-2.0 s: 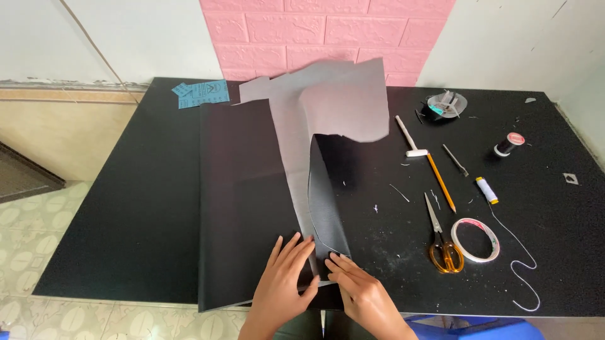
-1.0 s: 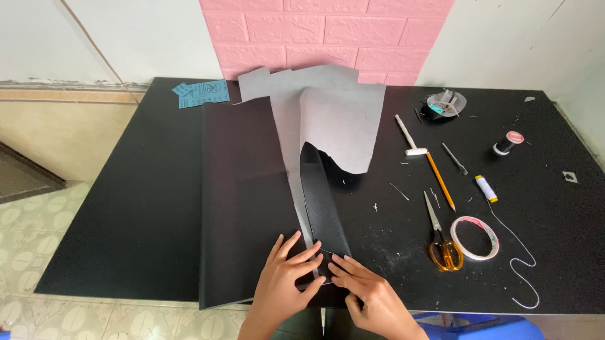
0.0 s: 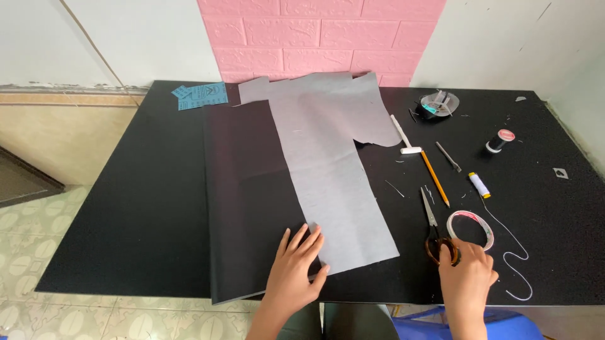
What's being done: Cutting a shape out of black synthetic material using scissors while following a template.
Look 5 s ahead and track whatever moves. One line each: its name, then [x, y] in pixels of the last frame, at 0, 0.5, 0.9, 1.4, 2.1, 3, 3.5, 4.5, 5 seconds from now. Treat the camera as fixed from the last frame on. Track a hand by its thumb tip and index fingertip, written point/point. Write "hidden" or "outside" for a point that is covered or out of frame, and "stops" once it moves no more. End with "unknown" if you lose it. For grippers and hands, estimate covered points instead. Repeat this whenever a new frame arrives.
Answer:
black synthetic sheet with grey backing: [291, 179] [299, 173] stops
orange-handled scissors: [434, 231] [432, 229] [429, 227] [408, 260] [378, 309] [370, 304] [366, 296] stops
left hand: [328, 265]/[324, 237] [346, 253]/[337, 224] [346, 252]/[337, 225] [346, 252]/[337, 224] [342, 249]/[337, 224] [344, 260]/[338, 253] [337, 259]/[338, 268] stops
right hand: [446, 250]/[451, 241] [428, 245]/[441, 250] [430, 245]/[432, 253] unknown

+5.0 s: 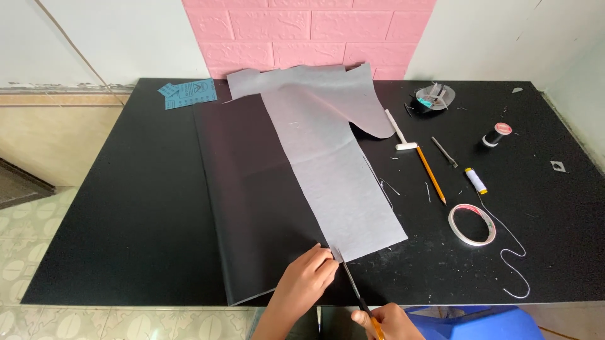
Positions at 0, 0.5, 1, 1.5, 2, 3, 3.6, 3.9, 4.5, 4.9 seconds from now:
orange-handled scissors: [362, 301] [358, 293] [358, 294] [357, 293] [353, 281] [353, 282] [347, 270] stops
left hand: [329, 261]/[329, 274] [319, 268]/[323, 284] [322, 266]/[323, 282] [319, 268]/[323, 282] [329, 268]/[331, 271] [323, 267]/[327, 277] [334, 271]/[329, 272] [335, 272]/[333, 268] [333, 272]/[333, 268] [321, 266]/[325, 267]
right hand: [348, 307]/[374, 337] [346, 296]/[367, 328] [345, 298]/[368, 329] [343, 296]/[369, 330] [337, 280]/[367, 321] [337, 289]/[365, 319] [330, 271]/[360, 308] [331, 273]/[361, 309] [339, 286]/[357, 310] [337, 274]/[345, 300]

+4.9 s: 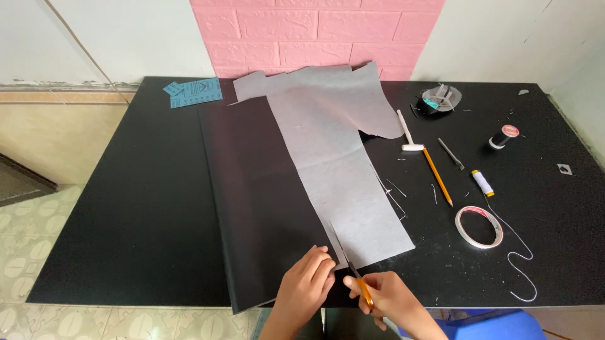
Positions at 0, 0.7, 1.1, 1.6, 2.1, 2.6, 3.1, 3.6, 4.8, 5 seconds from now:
orange-handled scissors: [353, 268] [346, 258] [345, 255] [343, 258] [343, 259] [341, 252] [336, 243] [336, 244] [332, 228] [332, 229]
left hand: [329, 267]/[333, 268] [333, 272]/[331, 274] [333, 274]/[331, 275] [331, 277]/[331, 276] stops
right hand: [344, 275]/[352, 301] [339, 260]/[344, 290] [345, 265]/[336, 285] [343, 267]/[341, 292] [342, 270]/[347, 294] [337, 259]/[339, 288] [334, 250]/[345, 278] [335, 252]/[347, 279] [327, 233]/[346, 260] [327, 233]/[346, 259]

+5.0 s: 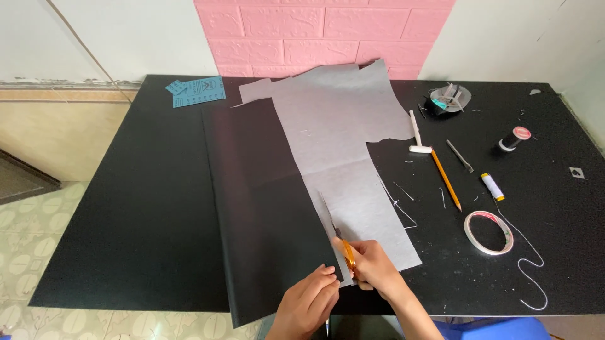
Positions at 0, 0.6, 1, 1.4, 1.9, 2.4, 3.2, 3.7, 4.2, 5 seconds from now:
black synthetic sheet with grey backing: [303, 182] [304, 182] [304, 183] [304, 183] [302, 184] [282, 184] stops
orange-handled scissors: [338, 233] [339, 235] [337, 228] [334, 220] [335, 227] [396, 238] [303, 239] [296, 231] [300, 230] [422, 203]
left hand: [339, 285]/[336, 285] [338, 286]/[336, 286] [340, 287]/[336, 286] [339, 286]/[336, 286] [323, 288]/[332, 250] [262, 284]/[281, 250] [244, 265]/[248, 248] [243, 275]/[250, 246] [249, 275]/[253, 249] [350, 289]/[344, 256]
right hand: [333, 238]/[353, 264] [334, 241]/[348, 264] [332, 232]/[353, 260] [330, 225]/[350, 249] [332, 232]/[341, 259] [413, 251]/[398, 273] [297, 242]/[300, 269] [289, 237]/[291, 260] [303, 232]/[301, 267] [427, 207]/[426, 235]

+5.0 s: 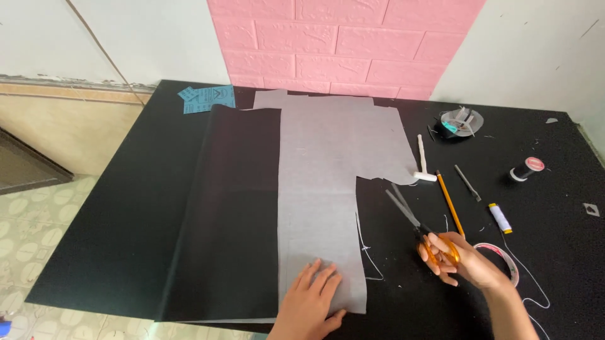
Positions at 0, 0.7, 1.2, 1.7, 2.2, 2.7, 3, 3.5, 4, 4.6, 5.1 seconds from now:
orange-handled scissors: [423, 229] [412, 229] [391, 204] [389, 199] [407, 199] [402, 208] [388, 198] [383, 198] [385, 199] [390, 208] [389, 207]
left hand: [343, 312]/[339, 276] [344, 295]/[339, 269] [351, 306]/[343, 272] [353, 308]/[345, 273] [354, 311]/[342, 272] [352, 307]/[339, 270] [353, 309]/[343, 272] [354, 312]/[345, 275] [351, 318]/[346, 290] [346, 312]/[344, 293] [344, 312]/[344, 295]
right hand: [427, 235]/[425, 263] [422, 231]/[428, 255] [401, 203]/[406, 226] [397, 193]/[404, 214] [419, 194]/[427, 217] [410, 201]/[419, 223] [398, 194]/[407, 216] [392, 193]/[401, 212] [391, 196]/[402, 215] [402, 215]/[406, 229] [394, 211]/[406, 227]

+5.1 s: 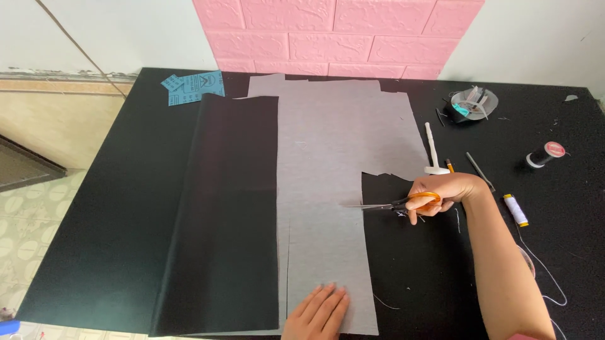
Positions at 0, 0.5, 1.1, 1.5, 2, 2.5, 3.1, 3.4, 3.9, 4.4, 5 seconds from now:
left hand: [350, 320]/[349, 300] [352, 320]/[347, 303] [317, 308]/[320, 304] [315, 305]/[310, 322] [353, 320]/[356, 302] [361, 330]/[357, 312] [362, 331]/[357, 312] [360, 328]/[357, 311] [360, 329]/[357, 310] [371, 331]/[365, 286] [373, 338]/[362, 287]

